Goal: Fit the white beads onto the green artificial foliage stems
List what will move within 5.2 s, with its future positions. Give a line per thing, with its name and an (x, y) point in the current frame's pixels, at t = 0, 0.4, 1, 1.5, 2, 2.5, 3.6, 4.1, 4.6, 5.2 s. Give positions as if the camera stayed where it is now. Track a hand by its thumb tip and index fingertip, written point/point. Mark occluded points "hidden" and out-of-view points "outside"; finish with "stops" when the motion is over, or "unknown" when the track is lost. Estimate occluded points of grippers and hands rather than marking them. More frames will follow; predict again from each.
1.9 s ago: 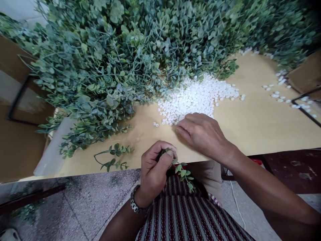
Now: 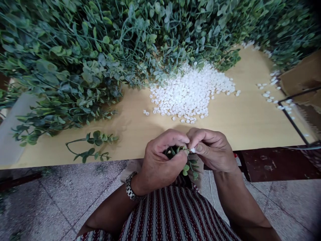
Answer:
green foliage sprig: (183, 159) (183, 161) (181, 161) (183, 156) (178, 147) (172, 150) (165, 134) (176, 144) stops
small white bead: (193, 150) (191, 151) (187, 150) (184, 142) (176, 139) hidden hidden hidden hidden hidden
small white bead: hidden hidden hidden hidden hidden hidden (181, 120) (195, 140) (195, 144) (195, 146)
left hand: (185, 152)/(191, 146) (185, 154)/(192, 143) (182, 151)/(191, 140) (185, 144)/(186, 134) (182, 146)/(184, 129) (179, 153)/(185, 149) (167, 136)/(170, 140) (190, 144)/(196, 147) (189, 145)/(194, 151) (186, 146)/(193, 155)
right hand: (193, 149)/(191, 148) (191, 149)/(190, 150) (187, 150)/(187, 150) (188, 141)/(190, 136) (186, 148)/(185, 144) (182, 148)/(183, 148) (180, 119)/(177, 122) (194, 140)/(193, 141) (194, 144)/(193, 143) (195, 145)/(192, 145)

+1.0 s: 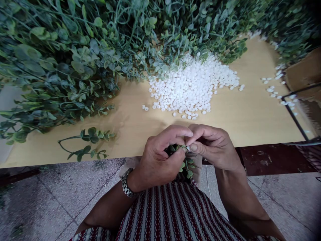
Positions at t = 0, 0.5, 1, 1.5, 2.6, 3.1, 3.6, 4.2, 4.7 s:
green foliage sprig: (183, 159) (184, 154) (180, 144) (173, 148) (166, 131) (178, 141) (181, 141) stops
small white bead: (189, 148) (186, 139) (178, 136) hidden hidden hidden hidden hidden hidden
small white bead: hidden hidden hidden hidden (182, 115) (198, 137) (198, 142) (198, 144) (195, 144)
left hand: (183, 149)/(194, 137) (187, 141)/(188, 130) (185, 143)/(187, 125) (181, 151)/(188, 147) (168, 133)/(171, 137) (193, 142)/(200, 145) (191, 143)/(198, 149) (189, 144)/(196, 153) (187, 144)/(195, 152)
right hand: (189, 148)/(189, 148) (191, 138)/(193, 133) (188, 146)/(187, 142) (184, 146)/(185, 146) (182, 114)/(179, 118) (197, 137)/(196, 138) (197, 141)/(196, 141) (198, 142)/(195, 143) (196, 144)/(194, 143)

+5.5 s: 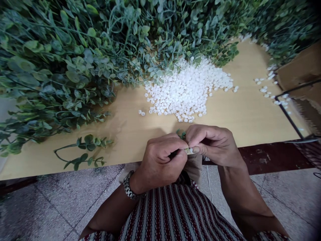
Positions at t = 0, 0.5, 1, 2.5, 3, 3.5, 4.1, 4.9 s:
green foliage sprig: (181, 146) (183, 144) (175, 144) (182, 159) (185, 159) (186, 159) (188, 160) (187, 156)
small white bead: (191, 151) (193, 146) (161, 161) hidden hidden hidden hidden hidden
small white bead: hidden hidden hidden (198, 133) (203, 143) (202, 146) (203, 146) (194, 135)
left hand: (185, 148)/(191, 159) (191, 148)/(197, 157) (164, 158)/(174, 170) (185, 140)/(184, 141) (191, 141)/(194, 144) (191, 145)/(196, 147) (190, 143)/(195, 148) (189, 138)/(187, 135)
right hand: (190, 152)/(191, 151) (194, 149)/(193, 147) (192, 138)/(189, 126) (199, 132)/(199, 131) (205, 142)/(204, 144) (204, 144)/(204, 146) (204, 143)/(204, 144) (194, 139)/(195, 136)

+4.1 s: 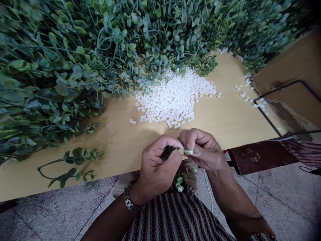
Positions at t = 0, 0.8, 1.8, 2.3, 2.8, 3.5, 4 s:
green foliage sprig: (178, 167) (177, 163) (185, 169) (188, 169) stops
small white bead: (191, 153) (182, 142) (194, 137) (194, 137) (191, 138) (187, 140) (187, 142)
left hand: (179, 150)/(183, 154) (178, 145)/(177, 142) (189, 137)/(191, 142) (187, 137)/(188, 141) (187, 137)/(187, 140) (185, 139)/(187, 143) (188, 144)/(184, 142)
right hand: (192, 150)/(192, 151) (183, 146)/(183, 143) (194, 136)/(193, 138) (193, 136)/(193, 137) (191, 137)/(191, 138) (187, 138)/(188, 137) (193, 144)/(191, 141)

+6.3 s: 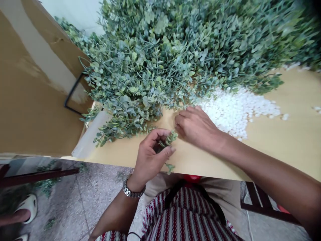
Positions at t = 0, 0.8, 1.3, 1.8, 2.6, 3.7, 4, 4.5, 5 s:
forked green foliage sprig: (168, 145) (213, 158) (224, 167) stops
small white bead: hidden (237, 153) (242, 161) (241, 166) (239, 166) (240, 169) (239, 169) (238, 170) (236, 167)
left hand: (175, 146)/(170, 135) (219, 151)/(214, 152) (236, 167)/(233, 161) (232, 162)/(226, 165) (231, 166)/(232, 172) (226, 166)/(231, 174) (228, 166)/(230, 175) (228, 169)/(230, 179) (234, 163)/(238, 164)
right hand: (179, 124)/(180, 127) (237, 153)/(232, 155) (242, 161)/(239, 162) (241, 165)/(240, 165) (238, 166)/(237, 166) (240, 168)/(239, 168) (240, 169)/(238, 169) (235, 168)/(236, 169) (236, 170)/(237, 172)

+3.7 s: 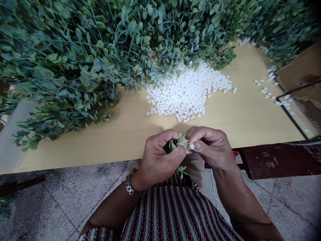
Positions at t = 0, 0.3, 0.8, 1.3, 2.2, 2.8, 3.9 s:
small white bead: hidden hidden hidden hidden (200, 134) (198, 140) (194, 144)
left hand: (181, 146)/(183, 153) (182, 146)/(181, 155) (182, 149)/(182, 159) (186, 142)/(188, 142) (189, 139)/(193, 140) (188, 142)/(194, 148) (184, 144)/(190, 154)
right hand: (192, 145)/(191, 146) (191, 146)/(190, 147) (188, 146)/(189, 147) (190, 148)/(190, 150) (199, 131)/(198, 131) (198, 138)/(197, 139) (194, 142)/(192, 143)

